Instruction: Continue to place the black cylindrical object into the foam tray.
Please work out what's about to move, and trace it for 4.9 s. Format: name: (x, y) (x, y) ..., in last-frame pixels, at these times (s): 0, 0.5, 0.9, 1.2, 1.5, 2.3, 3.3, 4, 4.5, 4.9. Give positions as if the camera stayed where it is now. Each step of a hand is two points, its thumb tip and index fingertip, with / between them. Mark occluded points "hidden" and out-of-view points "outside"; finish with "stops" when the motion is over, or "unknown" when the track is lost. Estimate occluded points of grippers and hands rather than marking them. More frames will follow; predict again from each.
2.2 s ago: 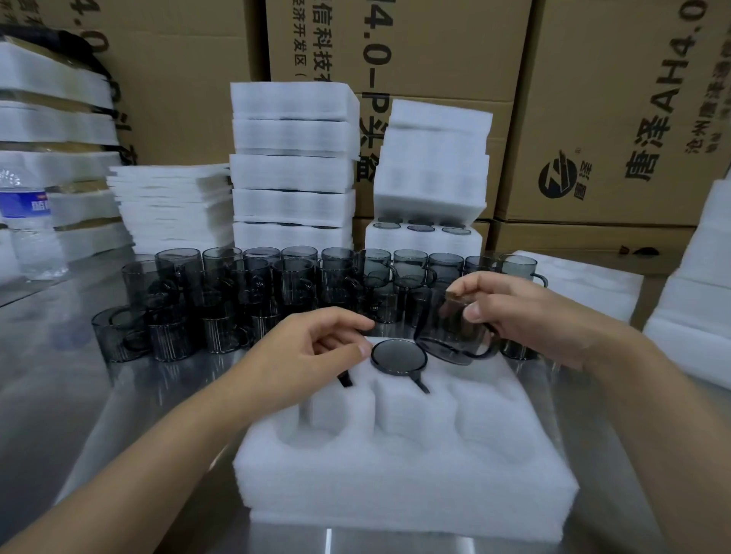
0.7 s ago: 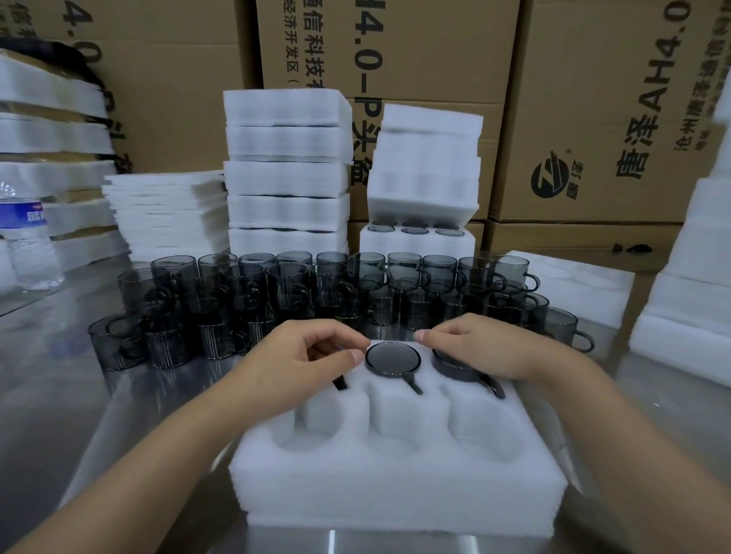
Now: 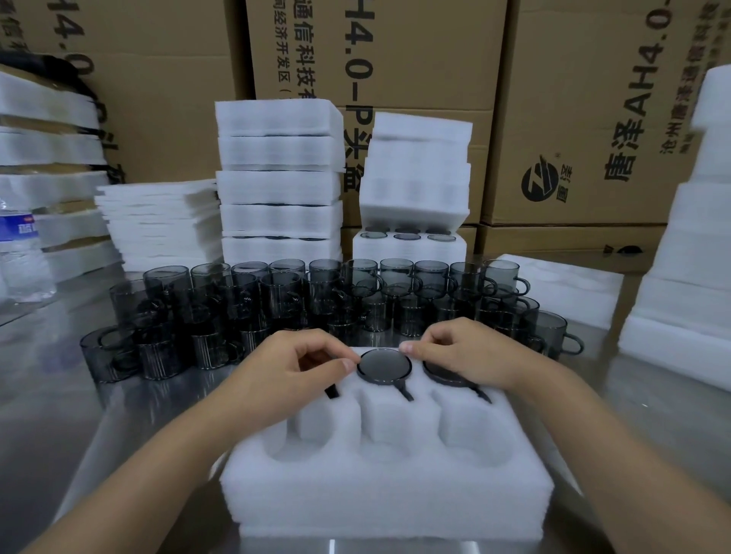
smoky glass mug: (500, 322) (492, 327) (492, 329) (486, 328) (433, 275) (348, 327) (328, 321) (328, 322) (286, 392) (280, 412)
left hand: (353, 361)/(365, 361) (353, 362)/(365, 361) (351, 363)/(365, 360) (351, 363)/(365, 361) (350, 355)/(367, 341) (328, 319)/(335, 298) (337, 322)/(330, 288) (310, 320)/(317, 314) (263, 354)/(275, 388) (259, 367)/(271, 408)
right hand: (394, 343)/(430, 367) (492, 325)/(498, 313) (502, 334)/(492, 322) (488, 332)/(472, 317) (435, 278)/(428, 262) (358, 350)/(337, 301) (362, 325)/(364, 318) (329, 368)/(334, 305) (306, 427)/(293, 347) (295, 441)/(279, 363)

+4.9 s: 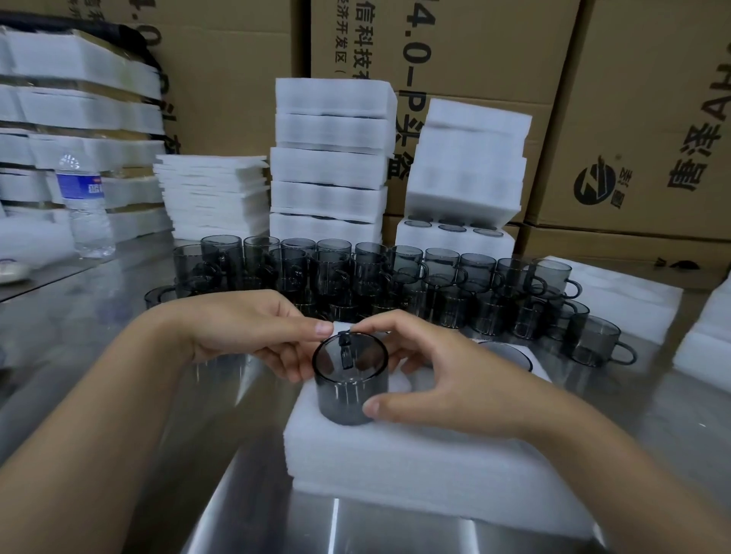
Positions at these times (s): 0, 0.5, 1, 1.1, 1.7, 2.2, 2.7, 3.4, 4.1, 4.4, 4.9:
white foam tray with six slots: (435, 435) (435, 435) (435, 435) (435, 435) (435, 435) (435, 435) (435, 435) (435, 435) (432, 428) (383, 420) (381, 420)
smoky glass mug: (506, 355) (506, 355) (506, 355) (506, 355) (506, 355) (506, 355) (506, 355) (506, 355) (462, 351) (446, 350) (441, 350)
smoky glass mug: (351, 377) (353, 378) (356, 380) (357, 381) (352, 386) (356, 388) (355, 390) (354, 396) (352, 398) (297, 396) (298, 396)
left hand: (334, 332)/(329, 376) (324, 355)/(321, 373) (329, 371)/(324, 376) (328, 371)/(331, 365) (320, 388)/(297, 381) (329, 381)/(303, 392) (335, 399)/(326, 411) (329, 409)/(327, 415) (397, 354)/(391, 354) (347, 316)/(312, 335) (348, 315)/(312, 337)
right hand: (357, 408)/(341, 333) (363, 409)/(345, 334) (346, 410)/(342, 345) (350, 406)/(345, 348) (347, 425)/(333, 347) (362, 400)/(339, 347) (371, 354)/(378, 324) (372, 364)/(370, 330) (396, 320)/(382, 305) (403, 292)/(396, 284) (391, 287)/(410, 299)

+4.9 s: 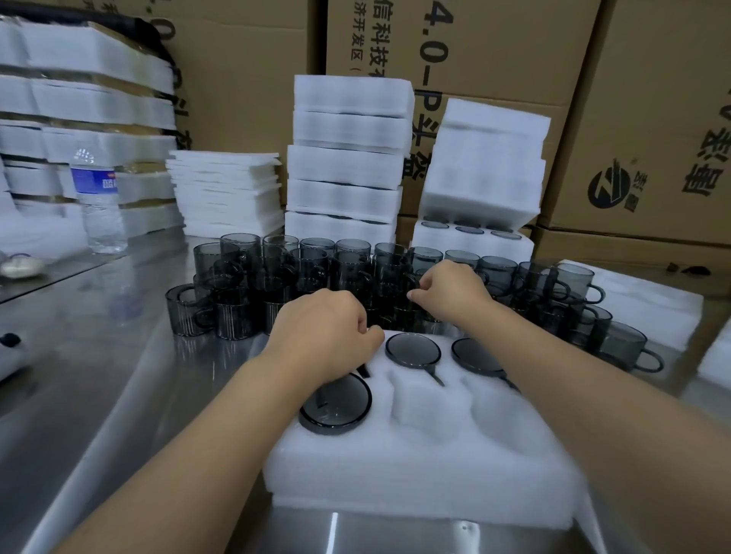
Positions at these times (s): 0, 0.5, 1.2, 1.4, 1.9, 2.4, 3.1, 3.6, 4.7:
smoky glass mug: (389, 275) (392, 275) (416, 273) (421, 271) (427, 286) (424, 293) (431, 301) (430, 295) (447, 296)
left hand: (375, 318)/(341, 340) (384, 314)/(350, 334) (406, 287)/(389, 268) (385, 248)/(397, 264) (422, 294)/(403, 285) (432, 327)/(422, 286) (443, 322)/(437, 311) (403, 323)/(433, 304) (416, 289)/(422, 294)
right hand: (414, 289)/(435, 302) (406, 281)/(404, 293) (446, 287)/(438, 289) (452, 285)/(441, 283) (460, 283)/(451, 262) (452, 290)/(453, 255) (453, 282)/(455, 273) (449, 306)/(438, 262) (416, 322)/(435, 244)

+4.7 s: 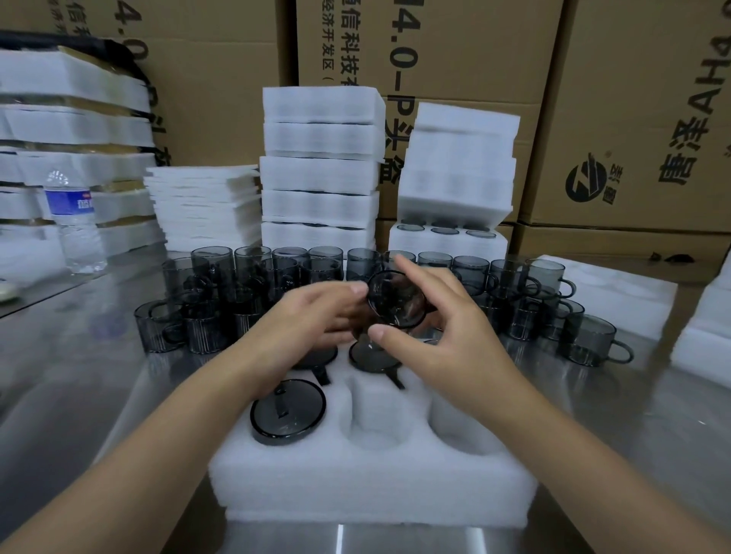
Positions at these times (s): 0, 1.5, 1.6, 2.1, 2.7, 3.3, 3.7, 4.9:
smoky glass mug: (396, 299) (374, 413) stops
smoky glass mug: hidden (326, 280) (326, 280) (326, 280) (333, 287) (339, 289) (369, 264) (386, 301)
left hand: (367, 294)/(379, 298) (367, 414)/(391, 352) (367, 418)/(390, 353) (372, 393)/(387, 340) (333, 289)/(342, 270) (332, 297)/(333, 302) (360, 296)/(347, 288) (357, 339)/(352, 329)
right hand: (367, 327)/(386, 249) (347, 456)/(320, 398) (352, 461)/(321, 401) (364, 452)/(337, 406) (365, 450)/(338, 392) (362, 446)/(337, 392) (361, 347)/(367, 374) (388, 318)/(401, 283)

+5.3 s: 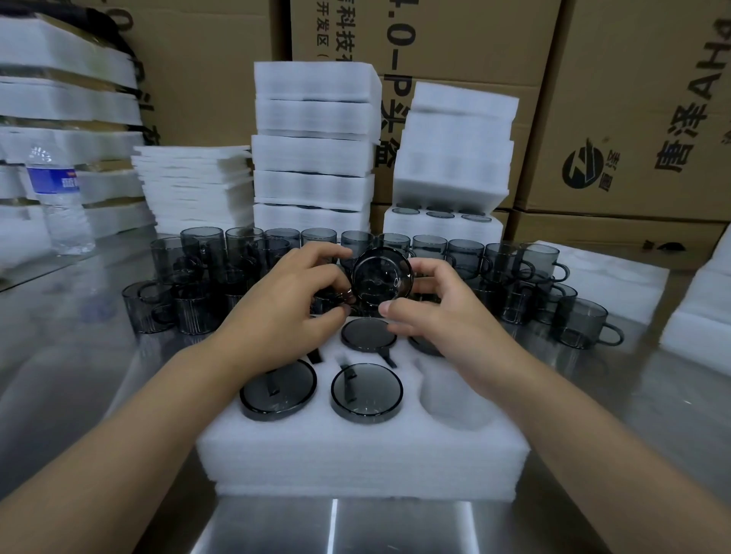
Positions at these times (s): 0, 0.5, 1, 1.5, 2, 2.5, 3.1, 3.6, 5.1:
smoky glass mug: (380, 281) (374, 277) (373, 291) (381, 304) (390, 301) (451, 323) (456, 384) (459, 395) (455, 396)
left hand: (348, 308)/(348, 300) (345, 290)/(345, 294) (333, 283)/(344, 293) (346, 291)/(359, 271) (347, 302)/(361, 293) (352, 302)/(365, 296) (351, 302)/(364, 303) (353, 306)/(362, 309) (350, 313)/(357, 325)
right hand: (377, 303)/(393, 260) (370, 316)/(398, 272) (359, 322)/(381, 259) (345, 345)/(386, 281) (346, 338)/(400, 279) (423, 294)/(407, 310) (461, 426)/(414, 365) (384, 305)/(362, 299) (634, 267)/(627, 258)

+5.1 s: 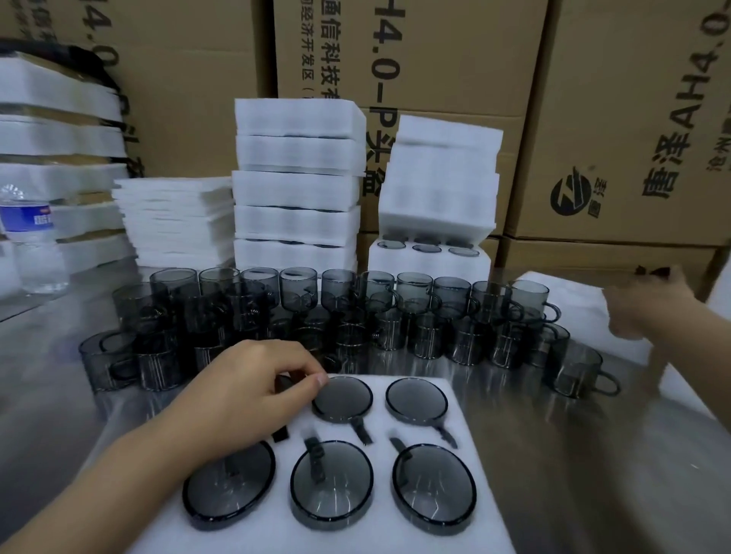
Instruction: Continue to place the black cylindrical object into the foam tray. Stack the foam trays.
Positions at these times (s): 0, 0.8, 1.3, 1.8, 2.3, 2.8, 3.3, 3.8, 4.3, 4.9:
white foam tray with six slots: (326, 485) (326, 485) (326, 485) (326, 485) (335, 488) (619, 192) (591, 235) (559, 300) (581, 319) (572, 321)
smoky glass mug: (416, 401) (416, 401) (416, 401) (416, 401) (422, 398) (709, 103) (615, 183) (628, 244) (640, 303) (626, 301)
smoky glass mug: (228, 483) (228, 483) (228, 483) (228, 483) (241, 465) (525, 203) (532, 254) (521, 275) (536, 290) (527, 293)
smoky glass mug: (331, 484) (331, 484) (331, 484) (331, 484) (337, 473) (593, 191) (566, 241) (558, 284) (578, 304) (570, 306)
smoky glass mug: (434, 488) (434, 488) (434, 488) (434, 488) (434, 461) (688, 169) (607, 222) (599, 290) (625, 314) (619, 317)
empty white foam tray: (588, 314) (619, 237) (715, 320) outside outside stops
left hand: (322, 375)/(329, 389) (323, 376)/(330, 388) (317, 373)/(326, 385) (293, 424)/(297, 438) outside/(327, 469) (519, 286)/(538, 212) (562, 491)/(566, 508) (549, 422)/(523, 481) (553, 473)/(571, 497) (548, 477)/(560, 494)
right hand: (627, 307)/(619, 295) (585, 264)/(596, 264) (705, 408)/(704, 422) outside outside/(375, 480) (676, 224)/(606, 173) (593, 253)/(575, 225) (596, 313)/(573, 282) (630, 346)/(598, 302) (639, 340)/(596, 310)

